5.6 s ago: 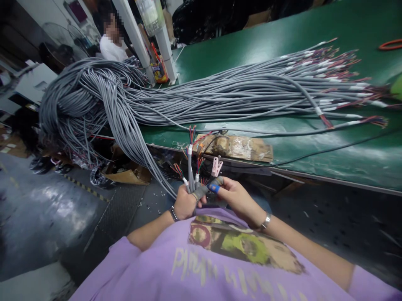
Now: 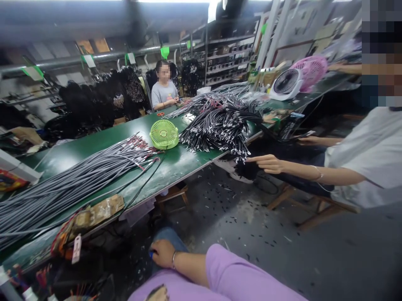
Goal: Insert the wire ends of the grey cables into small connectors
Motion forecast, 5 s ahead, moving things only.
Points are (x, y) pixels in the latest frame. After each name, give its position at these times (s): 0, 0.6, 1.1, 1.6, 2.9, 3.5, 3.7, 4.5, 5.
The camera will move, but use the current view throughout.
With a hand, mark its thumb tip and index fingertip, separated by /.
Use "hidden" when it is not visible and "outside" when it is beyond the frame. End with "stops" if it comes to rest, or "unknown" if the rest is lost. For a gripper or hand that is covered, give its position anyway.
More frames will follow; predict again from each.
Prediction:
bunch of grey cables: hidden hidden outside outside (72, 291) (81, 282) (80, 284) (82, 280) (81, 286)

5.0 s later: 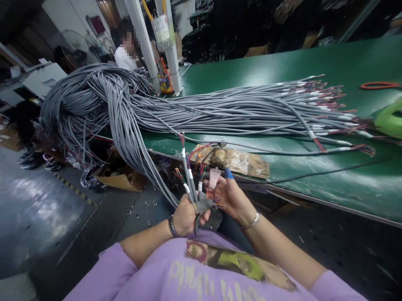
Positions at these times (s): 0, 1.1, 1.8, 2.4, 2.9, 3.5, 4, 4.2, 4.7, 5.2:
bunch of grey cables: (193, 190) (194, 190) (191, 189) (191, 190) (192, 190) (190, 189) (191, 189) (191, 189) (190, 190) (203, 198)
left hand: (215, 199)/(207, 204) (215, 195)/(208, 205) (212, 192)/(207, 201) (213, 193)/(208, 203) (214, 193)/(208, 203) (211, 191)/(206, 201) (211, 192)/(206, 201) (211, 192)/(206, 202) (211, 195)/(206, 204) (222, 216)/(210, 218)
right hand: (220, 168)/(208, 179) (221, 169)/(209, 176) (222, 172)/(213, 181) (218, 170)/(212, 176) (221, 170)/(210, 175) (218, 170)/(208, 178) (216, 172)/(210, 176) (217, 172)/(210, 177) (226, 180)/(210, 189) (204, 208)/(206, 209)

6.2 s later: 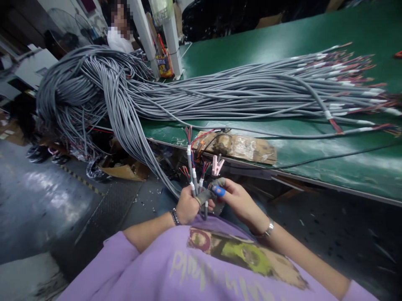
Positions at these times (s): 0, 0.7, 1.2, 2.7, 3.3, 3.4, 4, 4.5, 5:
bunch of grey cables: (194, 183) (190, 183) (191, 183) (193, 184) (194, 182) (192, 182) (195, 176) stops
left hand: (214, 190)/(209, 196) (210, 185)/(204, 193) (210, 186)/(207, 194) (212, 190)/(207, 195) (213, 191)/(207, 195) (211, 190)/(206, 195) (217, 181)/(211, 187) stops
right hand: (211, 186)/(213, 191) (211, 184)/(216, 192) (210, 184)/(211, 188) (207, 187)/(212, 191) (207, 184)/(211, 189) (208, 184)/(211, 189) (222, 159)/(211, 170) (223, 155)/(209, 164) (220, 154)/(210, 166)

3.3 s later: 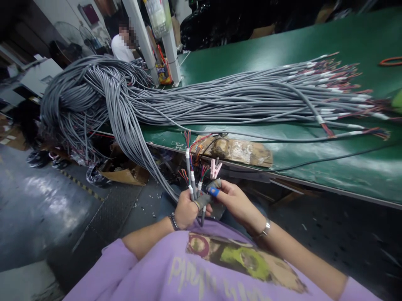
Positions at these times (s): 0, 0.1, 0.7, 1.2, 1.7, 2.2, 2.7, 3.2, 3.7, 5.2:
left hand: (212, 195)/(206, 199) (211, 194)/(206, 199) (216, 185)/(210, 191) (216, 184)/(211, 192) (217, 184)/(211, 191) (216, 189)/(210, 196) (216, 183)/(211, 191) (216, 183)/(211, 192) (222, 197)/(212, 202) (215, 194)/(209, 200)
right hand: (206, 188)/(210, 193) (207, 188)/(210, 193) (221, 163)/(210, 174) (221, 159)/(208, 168) (218, 158)/(209, 170) (219, 164)/(209, 170) (219, 164)/(211, 173) (220, 163)/(205, 172) (213, 190)/(214, 193) (212, 189)/(215, 196)

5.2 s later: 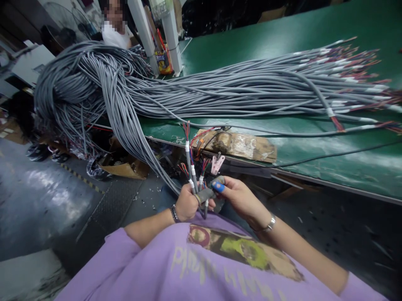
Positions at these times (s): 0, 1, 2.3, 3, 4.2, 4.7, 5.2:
bunch of grey cables: (194, 181) (196, 173) (192, 175) (195, 173) (193, 176) (192, 177) (195, 178)
left hand: (215, 189)/(209, 194) (218, 176)/(210, 183) (214, 179)/(208, 186) (218, 177)/(210, 184) (214, 176)/(209, 185) (217, 181)/(207, 185) (216, 186)/(209, 191)
right hand: (212, 184)/(215, 190) (222, 155)/(206, 165) (225, 164)/(218, 174) (224, 155)/(212, 163) (226, 154)/(210, 163) (224, 167)/(215, 178) (213, 184)/(217, 187)

